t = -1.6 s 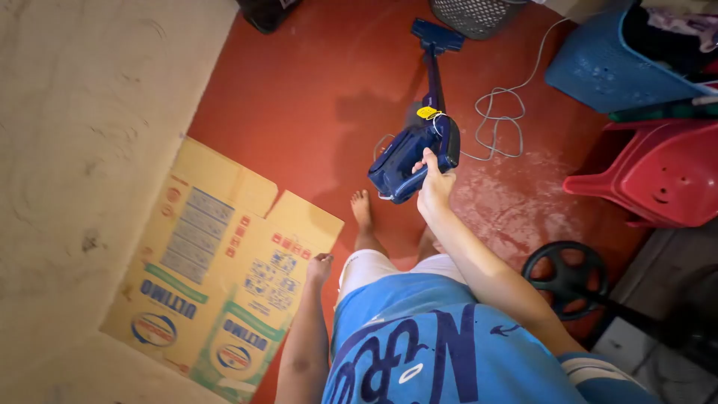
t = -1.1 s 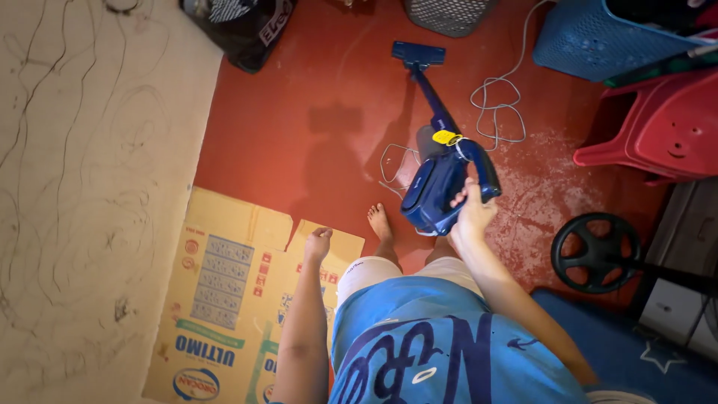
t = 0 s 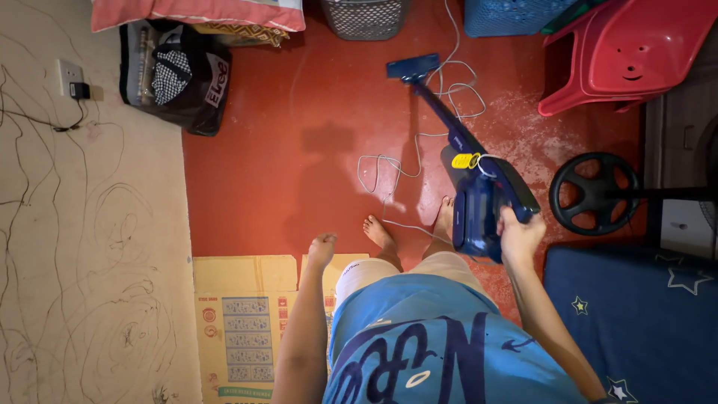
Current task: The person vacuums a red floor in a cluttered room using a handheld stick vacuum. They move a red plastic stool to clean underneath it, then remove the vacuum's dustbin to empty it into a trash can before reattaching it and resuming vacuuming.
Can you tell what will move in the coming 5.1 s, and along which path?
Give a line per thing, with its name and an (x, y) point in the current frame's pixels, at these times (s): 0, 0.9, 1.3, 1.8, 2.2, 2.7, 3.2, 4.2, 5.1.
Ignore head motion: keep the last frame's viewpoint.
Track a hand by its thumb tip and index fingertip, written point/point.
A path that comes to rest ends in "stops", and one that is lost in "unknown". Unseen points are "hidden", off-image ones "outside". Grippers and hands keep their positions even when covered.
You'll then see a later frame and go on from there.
blue stick vacuum: (473, 174) (487, 74) (505, 135) (515, 81) (497, 78) (559, 146) (594, 165) (521, 214) (506, 178)
left hand: (333, 235)/(334, 234) (365, 248)/(363, 248) (386, 233)/(383, 233) (400, 222)/(395, 223) (406, 238)/(403, 238) (414, 217)/(409, 217) (412, 227)/(407, 227) (369, 257)/(366, 255) (344, 289)/(344, 286)
right hand: (503, 206)/(510, 204) (491, 99)/(494, 98) (518, 170)/(518, 173) (529, 107)/(531, 111) (506, 99)/(508, 105) (587, 174)/(591, 173) (635, 191)/(639, 193) (542, 237)/(546, 233) (513, 205)/(520, 201)

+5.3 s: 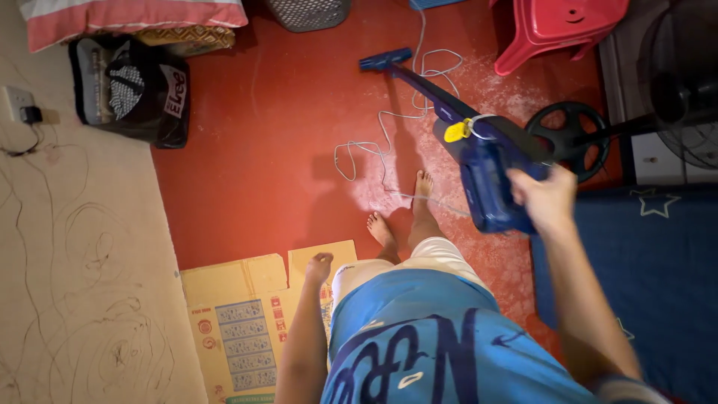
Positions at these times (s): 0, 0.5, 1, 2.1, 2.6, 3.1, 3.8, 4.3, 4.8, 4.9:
blue stick vacuum: (480, 151) (589, 175) (657, 119) (552, 75) (533, 71) (548, 95) (561, 94) (576, 62) (582, 23) (583, 29)
grey power cord: (384, 132) (395, 132) (377, 181) (388, 118) (392, 106) (400, 104) (418, 72) (437, 30) (480, 44) (466, 45)
small dark green strip: hidden hidden hidden hidden hidden (397, 153) (443, 94) outside outside outside
left hand: (331, 254)/(332, 253) (489, 239)/(497, 200) (343, 249)/(326, 230) (358, 155)/(349, 160) (406, 124)/(404, 131) (425, 113)/(433, 113) (487, 47)/(490, 49) outside outside outside
right hand: (513, 171)/(520, 170) (659, 240)/(660, 251) (717, 165)/outside (564, 101)/(568, 102) (544, 102)/(546, 101) (560, 127)/(566, 124) (570, 126)/(575, 123) (588, 94)/(590, 90) (596, 60)/(597, 58) (599, 61)/(598, 62)

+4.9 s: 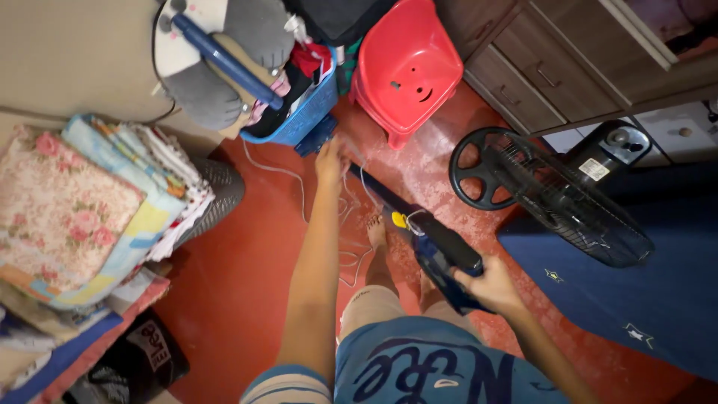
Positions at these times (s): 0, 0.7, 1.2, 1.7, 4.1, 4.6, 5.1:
blue stick vacuum: (426, 236) (518, 302) (464, 300) (453, 314) hidden hidden (427, 363)
red plastic stool: (408, 70) (408, 70) (408, 70) (408, 70) (405, 77) (399, 96) (346, 144)
grey power cord: (350, 208) (349, 279) (355, 325) (334, 315) (216, 171) stops
left hand: (337, 138)/(343, 141) (361, 288)/(365, 285) (394, 338)/(393, 332) (362, 343)/(366, 342) (375, 60)/(354, 53) (360, 92)/(348, 85) (313, 180)/(300, 167)
right hand: (455, 271)/(455, 264) (561, 325)/(566, 319) (480, 319)/(486, 315) (470, 339)/(477, 337) unknown

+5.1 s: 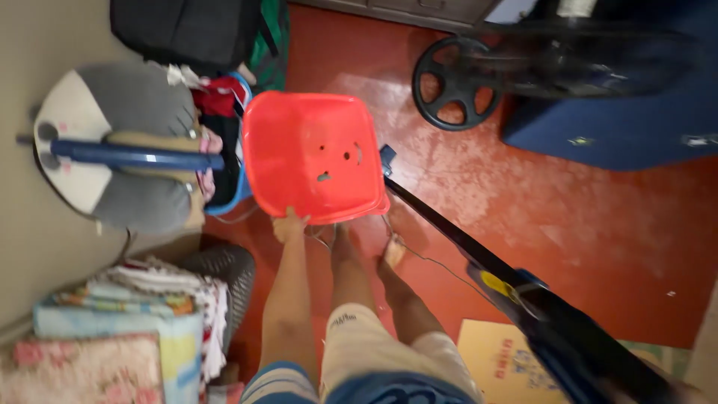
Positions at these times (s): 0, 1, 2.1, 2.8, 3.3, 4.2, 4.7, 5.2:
blue stick vacuum: (533, 309) (336, 239) (355, 285) (392, 243) (365, 341) (369, 204) (386, 287) (406, 294)
red plastic stool: (316, 157) (284, 340) (280, 344) (301, 327) (296, 333) (283, 351) (295, 327) (304, 288)
left hand: (310, 212)/(290, 208) (273, 375)/(263, 378) (271, 362)/(259, 373) (287, 351)/(273, 359) (280, 348)/(262, 354) (272, 372)/(261, 384) (277, 333)/(266, 342) (283, 289)/(266, 294)
right hand: (623, 398)/(634, 380) (341, 267)/(347, 274) (366, 324)/(370, 333) (410, 283)/(417, 286) (363, 384)/(370, 395) (366, 233)/(366, 238) (388, 333)/(390, 343) (413, 343)/(417, 347)

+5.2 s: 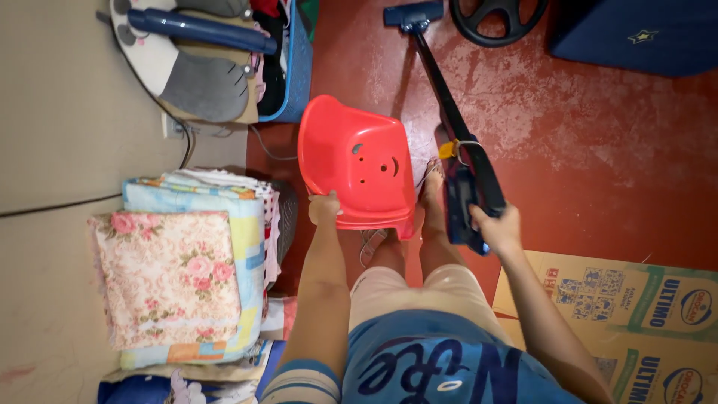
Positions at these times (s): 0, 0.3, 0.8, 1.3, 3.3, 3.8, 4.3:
blue stick vacuum: (463, 159) (443, 103) (465, 160) (437, 118) hidden hidden (533, 187)
red plastic stool: (359, 166) (354, 150) (355, 149) (349, 148) outside outside outside
left hand: (332, 191)/(315, 199) (329, 175)/(309, 183) (325, 170)/(309, 179) (323, 171)/(303, 179) (338, 3)/(312, 6) outside/(304, 2) (369, 69)/(357, 59)
right hand: (472, 207)/(476, 211) (442, 149)/(445, 157) (467, 215)/(471, 220) (427, 163)/(430, 174) unknown

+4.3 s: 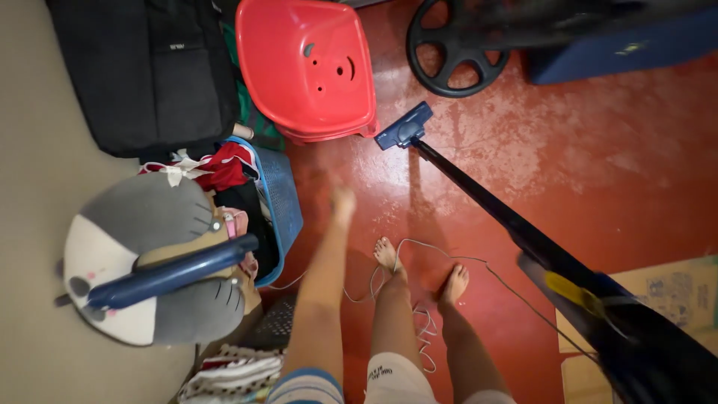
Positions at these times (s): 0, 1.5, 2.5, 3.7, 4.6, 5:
blue stick vacuum: (595, 303) outside outside (622, 382) outside outside
left hand: (356, 181)/(340, 172) outside (576, 360)/(542, 330) (555, 308)/(528, 287) outside outside/(692, 274)
right hand: (626, 386)/(628, 375) outside outside outside outside outside

